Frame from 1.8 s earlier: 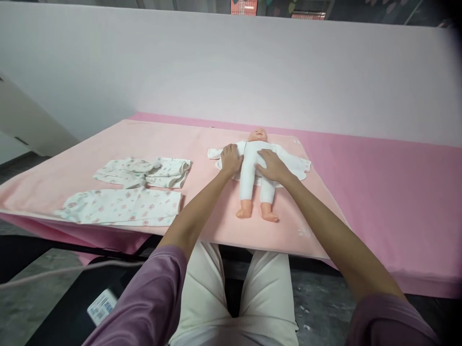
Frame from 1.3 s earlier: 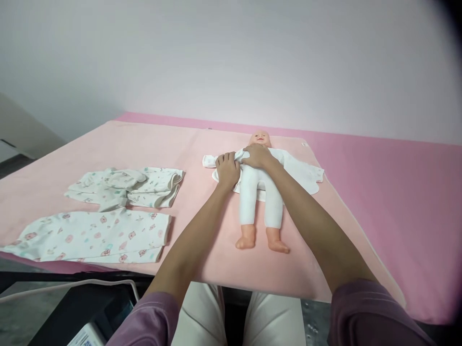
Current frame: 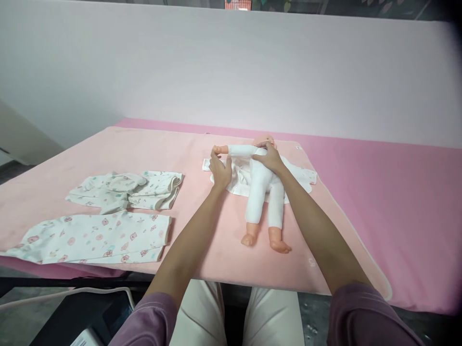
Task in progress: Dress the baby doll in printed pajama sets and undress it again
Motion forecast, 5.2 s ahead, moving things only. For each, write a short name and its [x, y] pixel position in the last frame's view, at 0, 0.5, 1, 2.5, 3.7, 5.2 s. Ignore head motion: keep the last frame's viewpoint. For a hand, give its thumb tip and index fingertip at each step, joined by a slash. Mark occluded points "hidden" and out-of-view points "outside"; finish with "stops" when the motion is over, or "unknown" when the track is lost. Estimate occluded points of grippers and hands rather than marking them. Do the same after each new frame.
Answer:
baby doll with white body: [265, 173] [265, 175] [260, 172] [253, 172] [380, 190] [400, 198]
pink-print long-sleeved pajama top: [249, 177] [257, 178] [258, 177] [285, 180] [285, 180] [269, 250]
left hand: [228, 157]/[219, 148] [273, 164]/[270, 158] [280, 167]/[278, 161] [241, 157]/[241, 154] [343, 176]/[328, 170] [194, 236]/[187, 242]
right hand: [254, 156]/[258, 147] [281, 169]/[279, 162] [286, 170]/[282, 162] [290, 164]/[285, 155] [401, 169]/[411, 171] [340, 242]/[350, 248]

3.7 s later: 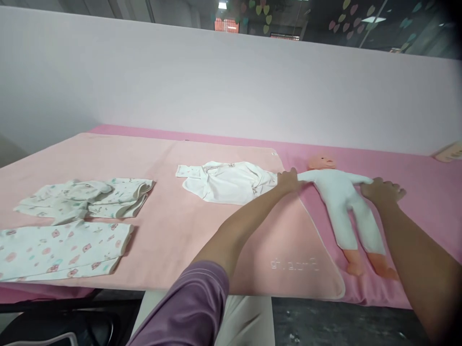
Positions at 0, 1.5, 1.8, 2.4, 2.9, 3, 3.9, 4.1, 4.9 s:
baby doll with white body: [339, 193] [355, 200] stops
pink-print long-sleeved pajama top: [229, 183] [204, 253] [191, 295] [219, 236] [223, 230] [225, 226] [224, 230] [219, 234] [229, 238]
left hand: [308, 181]/[297, 176] [149, 245]/[141, 252] [186, 278]/[196, 276] [187, 201]/[186, 189] [172, 187]/[167, 184] [171, 188]/[164, 184] [223, 200]/[230, 196] [228, 203]/[232, 199] [243, 205]/[237, 203]
right hand: [357, 174]/[366, 175] [299, 244]/[308, 249] [247, 258]/[244, 245] [266, 200]/[271, 195] [298, 198]/[304, 204] [301, 203]/[307, 209] [239, 200]/[240, 198] [238, 226]/[236, 218] [269, 272]/[260, 269]

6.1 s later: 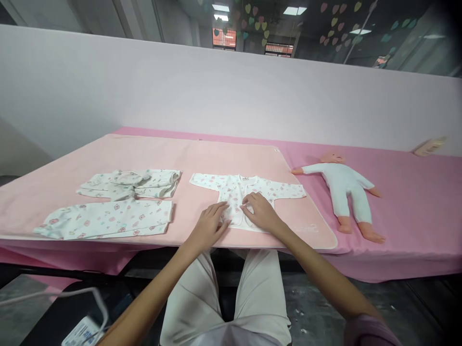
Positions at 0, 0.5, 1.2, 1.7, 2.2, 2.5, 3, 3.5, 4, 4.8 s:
left hand: [229, 220]/[231, 207] [217, 225]/[222, 219] [221, 243]/[230, 226] [197, 201]/[196, 193] [202, 177]/[195, 177] [204, 168]/[201, 170] [208, 171]/[201, 174] [205, 175]/[200, 177] [202, 172]/[196, 175] [207, 160]/[203, 164]
right hand: [242, 208]/[243, 208] [237, 227]/[238, 227] [239, 249]/[236, 223] [296, 203]/[296, 196] [296, 186]/[303, 191] [298, 179]/[300, 180] [299, 194]/[308, 200] [318, 210]/[327, 213] [298, 192]/[306, 198] [236, 181]/[240, 181]

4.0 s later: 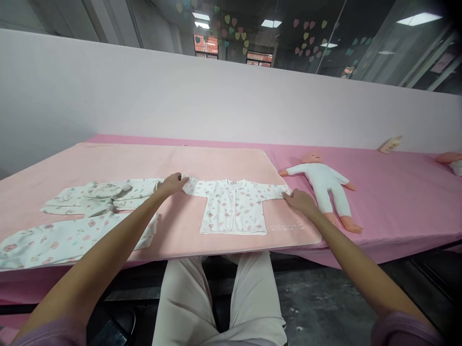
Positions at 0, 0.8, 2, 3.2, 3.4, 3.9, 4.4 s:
pink-print long-sleeved pajama top: [233, 205] [233, 207] [239, 207] [235, 212] [235, 212] [234, 211] [219, 206]
left hand: [188, 179]/[182, 183] [194, 167]/[189, 171] [244, 201]/[238, 205] [230, 193]/[231, 183] [230, 194]/[229, 183] [230, 194]/[235, 192] [227, 181]/[219, 188]
right hand: [284, 193]/[292, 197] [223, 186]/[227, 185] [248, 189]/[253, 193] [244, 197]/[243, 186] [245, 195]/[248, 184] [246, 195]/[256, 201] [217, 191]/[218, 190]

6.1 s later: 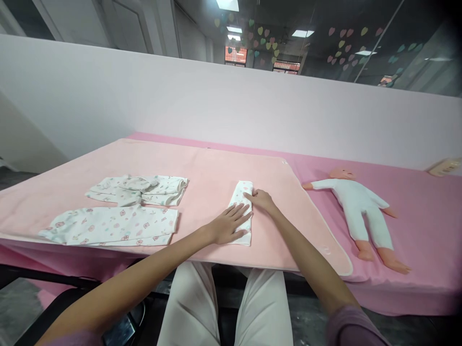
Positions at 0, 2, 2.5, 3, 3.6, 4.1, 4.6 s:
pink-print long-sleeved pajama top: [240, 212] hidden [108, 225] stops
green-print short-sleeved pajama top: [135, 188] [135, 188] [135, 188] [135, 190] [144, 168] [261, 285] outside
right hand: [245, 194]/[250, 198] [217, 261]/[213, 260] [247, 314]/[244, 324] [227, 331]/[223, 340] [244, 299]/[237, 278] [276, 267]/[267, 248] outside/[364, 291]

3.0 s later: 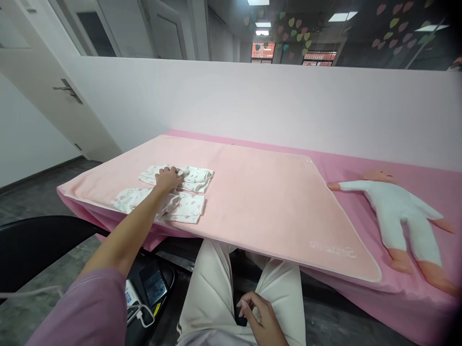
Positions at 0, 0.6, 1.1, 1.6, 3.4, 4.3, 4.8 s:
green-print short-sleeved pajama top: [172, 177] [184, 156] [277, 266] outside [280, 201] [273, 192] [274, 190]
left hand: [187, 176]/[178, 174] [204, 149]/[205, 146] [255, 249]/[261, 212] [279, 299]/[304, 253] [248, 178]/[241, 176] [246, 173]/[239, 167] [257, 182]/[253, 186]
right hand: [243, 303]/[239, 310] [261, 275]/[255, 258] [293, 251]/[284, 236] [435, 319]/[376, 263] [317, 195]/[324, 193] [306, 184]/[308, 179] [265, 202]/[266, 204]

